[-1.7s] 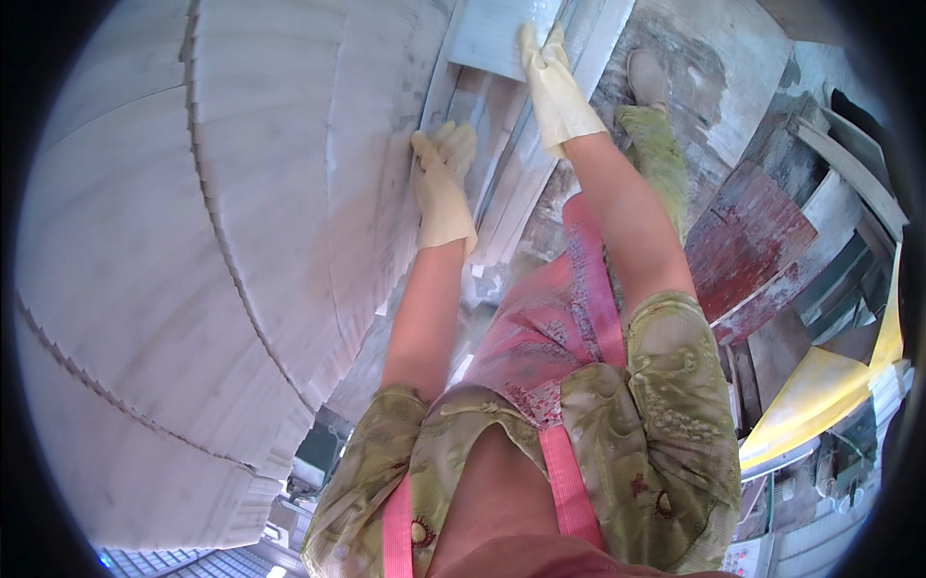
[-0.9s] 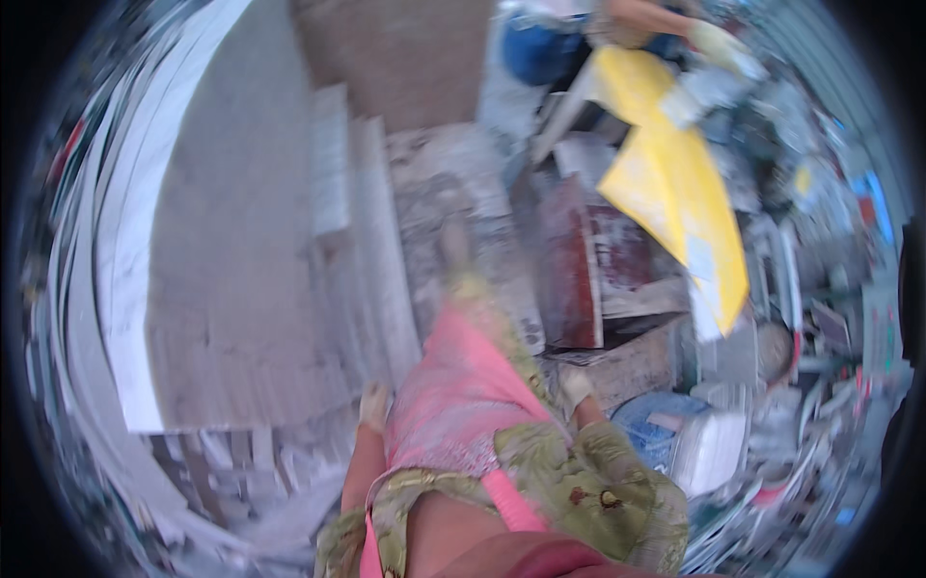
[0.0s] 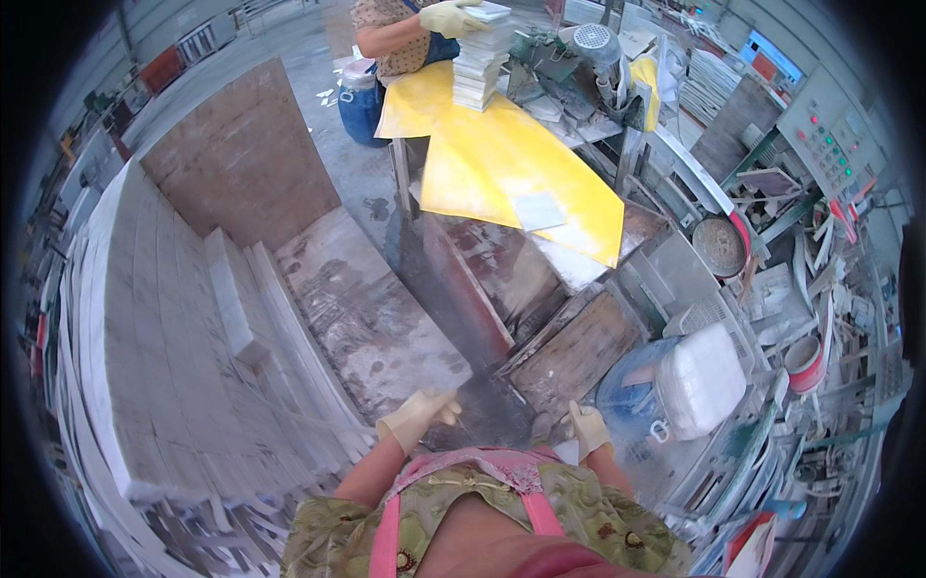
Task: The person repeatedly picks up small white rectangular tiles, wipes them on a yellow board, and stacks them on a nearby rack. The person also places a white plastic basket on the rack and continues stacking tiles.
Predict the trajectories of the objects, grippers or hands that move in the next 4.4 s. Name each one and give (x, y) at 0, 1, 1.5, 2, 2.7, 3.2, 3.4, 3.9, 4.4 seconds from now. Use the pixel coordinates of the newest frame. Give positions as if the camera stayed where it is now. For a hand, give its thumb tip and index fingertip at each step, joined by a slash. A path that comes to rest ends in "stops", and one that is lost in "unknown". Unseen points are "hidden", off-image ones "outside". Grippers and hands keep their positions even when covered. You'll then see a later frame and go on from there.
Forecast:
small white square tiles: hidden hidden hidden hidden (725, 226) (726, 227) (728, 224) (720, 212) (720, 193)
left hand: (448, 393)/(453, 407) (644, 274)/(643, 281) (624, 222)/(614, 211) (617, 211)/(607, 203) (647, 199)/(637, 192) (649, 201)/(639, 196) (655, 201)/(645, 197) (660, 202)/(648, 200) (663, 199)/(647, 195)
right hand: (569, 402)/(564, 422) (650, 359)/(643, 377) (677, 289)/(670, 305) (730, 230)/(736, 228) (723, 235)/(731, 230) (726, 240)/(730, 218) (729, 235)/(731, 216) (717, 223)/(720, 199) (718, 198)/(717, 194)

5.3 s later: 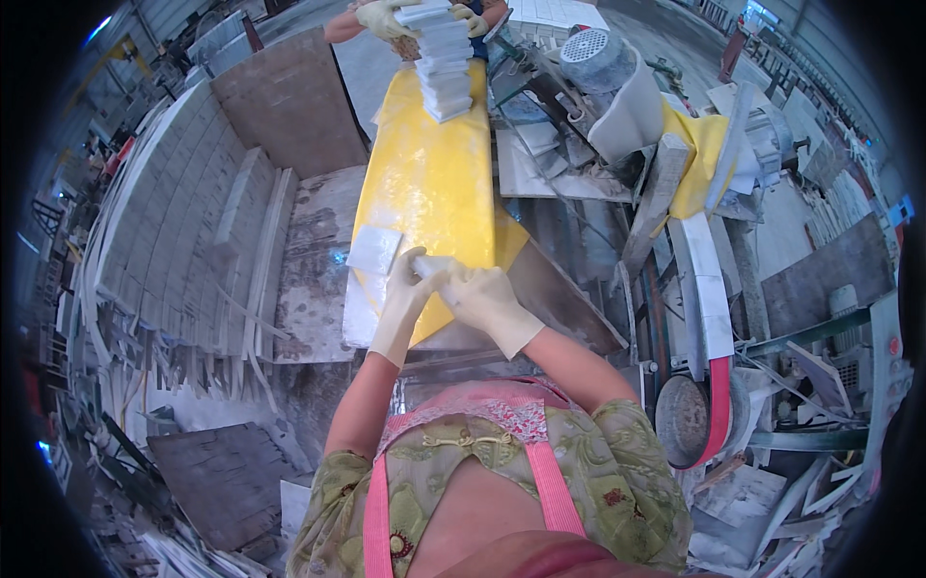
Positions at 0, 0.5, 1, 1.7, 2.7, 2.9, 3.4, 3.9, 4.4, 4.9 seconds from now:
small white square tiles: (434, 269) (433, 264) (440, 271) (439, 270) outside outside outside outside (301, 473) (490, 281)
left hand: (441, 273)/(422, 251) (434, 255)/(427, 245) (455, 269)/(444, 276) (469, 281)/(442, 277) outside outside outside outside (307, 473)/(302, 469) (483, 303)/(479, 290)
right hand: (448, 287)/(450, 273) (440, 288)/(449, 268) (445, 293)/(454, 276) (458, 309)/(456, 270) (433, 287)/(424, 289) (426, 293)/(417, 296) (432, 289)/(424, 291) (404, 309)/(398, 312) (411, 311)/(406, 309) (510, 262)/(489, 264)

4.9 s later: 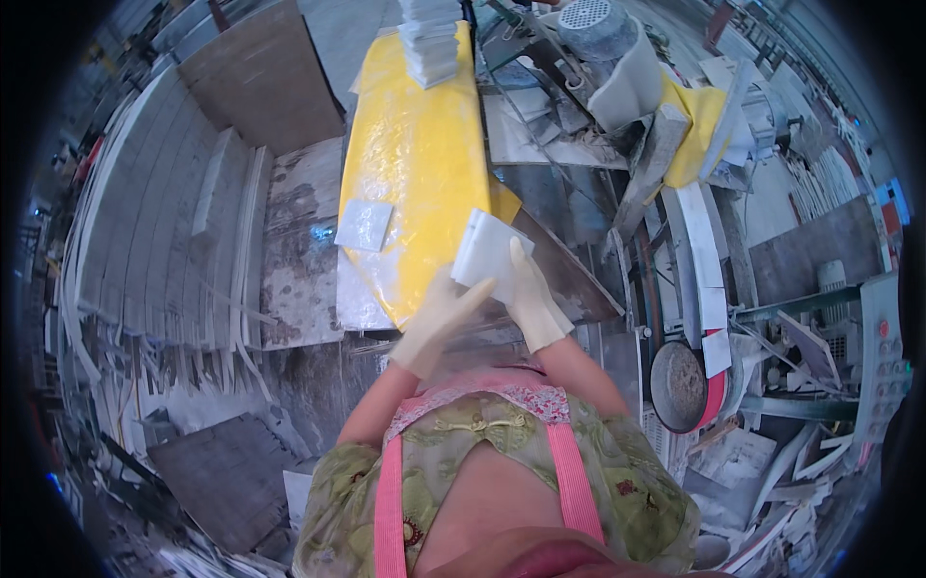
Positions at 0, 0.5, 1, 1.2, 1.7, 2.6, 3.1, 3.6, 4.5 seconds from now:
small white square tiles: (491, 256) (423, 237) (409, 255) (412, 256) (412, 250) (410, 262) (407, 269) (409, 272) (438, 269)
left hand: (488, 281)/(480, 265) (430, 232)/(410, 229) (415, 244)/(393, 253) (416, 247)/(395, 254) (414, 247)/(392, 247) (411, 255)/(395, 262) (408, 261)/(393, 267) (411, 264)/(392, 274) (438, 271)/(422, 270)
right hand: (513, 236)/(488, 237) (477, 98)/(476, 72) (485, 7)/outside (492, 2)/outside (451, 32)/(452, 28) (463, 5)/(464, 9) (456, 11)/(451, 18) (465, 15)/(468, 18) outside

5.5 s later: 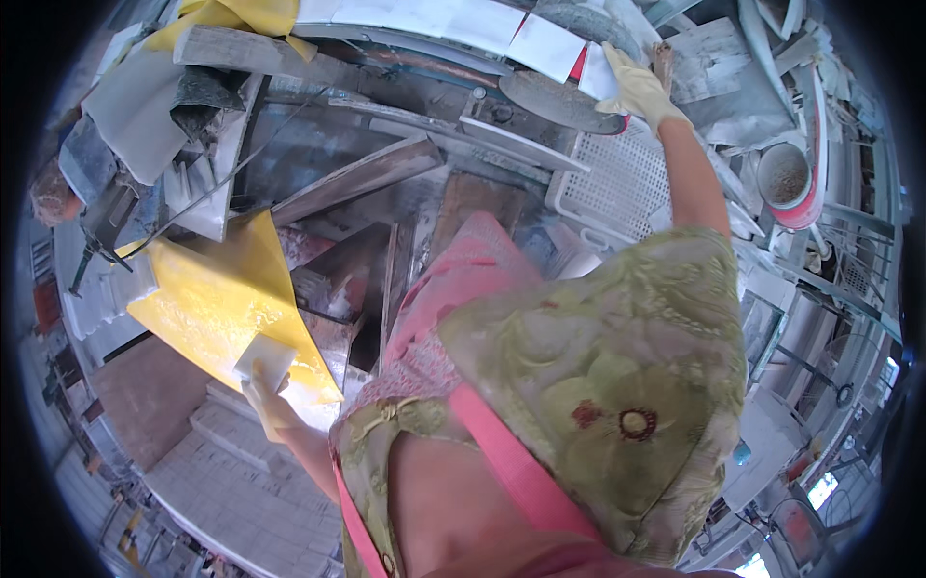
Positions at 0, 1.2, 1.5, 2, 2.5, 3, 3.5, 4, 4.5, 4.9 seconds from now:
small white square tiles: (266, 361) (271, 343) (275, 350) (266, 347) (270, 363) (270, 366) (278, 354) (274, 361) (279, 353) (278, 353)
small white square tiles: (600, 72) (332, 160) (261, 327) (274, 332) (273, 349) (273, 350) (284, 340) (278, 347) (278, 336) (279, 339)
small white square tiles: hidden hidden hidden hidden hidden hidden (521, 50) (541, 46) (502, 29) (488, 21)
left hand: (252, 363)/(256, 360) (266, 345)/(269, 347) (255, 354)/(270, 349) (247, 342)/(264, 341) (246, 364)/(260, 357) (246, 366)/(263, 359) (275, 348)/(267, 355) (265, 351)/(265, 363) (276, 341)/(270, 361) (271, 348)/(273, 365)
right hand: (600, 107)/(604, 44) (348, 168)/(343, 149) (265, 341)/(268, 322) (309, 343)/(258, 307) (311, 359)/(245, 330) (311, 367)/(250, 332) (303, 327)/(259, 309) (547, 67)/(530, 26) (523, 50)/(495, 14) (499, 30)/outside

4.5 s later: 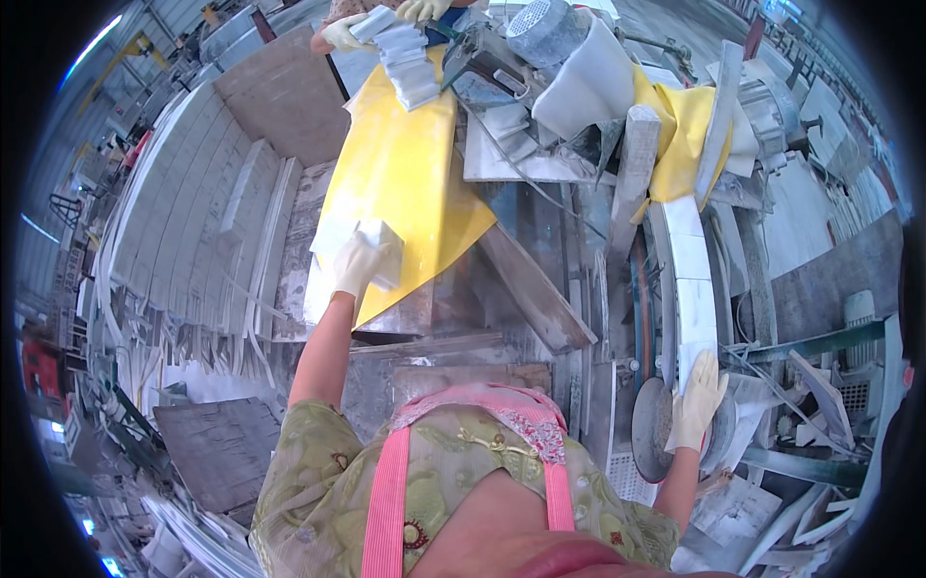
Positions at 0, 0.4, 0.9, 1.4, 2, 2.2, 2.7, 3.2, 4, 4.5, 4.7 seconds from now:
small white square tiles: (373, 251) (374, 251) (375, 250) (369, 232) (370, 250) (365, 247) (364, 251) (372, 243) stops
small white square tiles: (699, 364) (702, 352) (436, 235) (386, 248) (396, 257) (390, 256) (388, 254) (393, 245) stops
small white square tiles: hidden hidden (689, 321) (689, 321) (697, 327) (699, 321) (692, 277) (643, 232) (407, 244) stops
left hand: (387, 248)/(361, 242) (381, 244)/(358, 245) (381, 234)/(375, 237) (386, 230)/(375, 227) (383, 239)/(363, 231) (377, 237)/(360, 229) (373, 238)/(359, 229) (399, 239)/(370, 236) stops
right hand: (685, 384)/(706, 351) (695, 361)/(716, 344) (433, 237)/(434, 235) (369, 282)/(389, 239) (685, 345)/(703, 306) (685, 339)/(703, 311) (683, 305)/(693, 265) (647, 232)/(650, 235) (405, 289)/(420, 247) (394, 220)/(388, 217) (387, 215)/(383, 215)

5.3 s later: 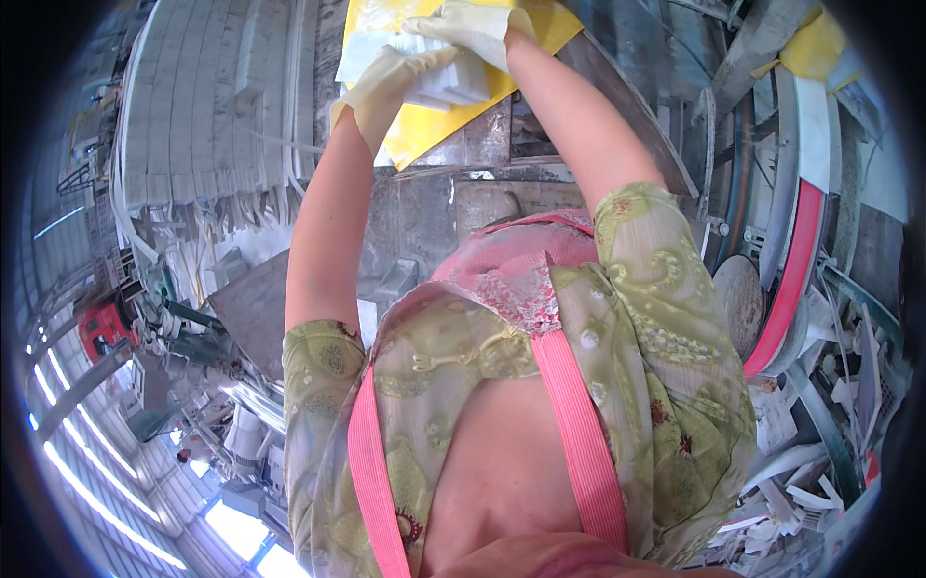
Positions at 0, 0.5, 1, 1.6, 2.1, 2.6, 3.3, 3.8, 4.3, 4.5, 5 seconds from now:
small white square tiles: (411, 65) (416, 64) (427, 61) (437, 57) (422, 56) (422, 60) (417, 59) (429, 55) (417, 61) (415, 61) (401, 74)
small white square tiles: (430, 65) (431, 64) (441, 64) (445, 65) (436, 61) (437, 61) (435, 58) (445, 53) (431, 59) (431, 61) (417, 73)
small white square tiles: (449, 66) (446, 65) (454, 68) (453, 73) (449, 64) (451, 63) (450, 56) (459, 50) (446, 59) (445, 61) (433, 71)
small white square tiles: (470, 68) (467, 69) (470, 72) (466, 82) (468, 71) (473, 67) (466, 56) (459, 50) (463, 54) (463, 56) (451, 64)
small white square tiles: (815, 163) (815, 163) (815, 163) (798, 189) (791, 220) (801, 185) (698, 67) (485, 44) (476, 56) (474, 60) (468, 61)
left hand: (452, 54)/(435, 56) (452, 59)/(379, 46) (451, 61)/(385, 47) (468, 51)/(422, 41) (451, 54)/(385, 39) (455, 56)/(389, 42) (464, 53)/(408, 49) (469, 55)/(410, 41) (439, 58)/(389, 53) (443, 69)/(390, 62) (407, 84)/(386, 70)
right hand: (424, 29)/(405, 26) (643, 35)/(629, 23) (791, 80)/(810, 86) (795, 157)/(811, 152) (786, 238)/(804, 213) (796, 207)/(807, 171) (712, 64)/(700, 57) (462, 58)/(473, 31) (498, 90)/(476, 16) (484, 99)/(454, 18) (471, 114)/(450, 29)

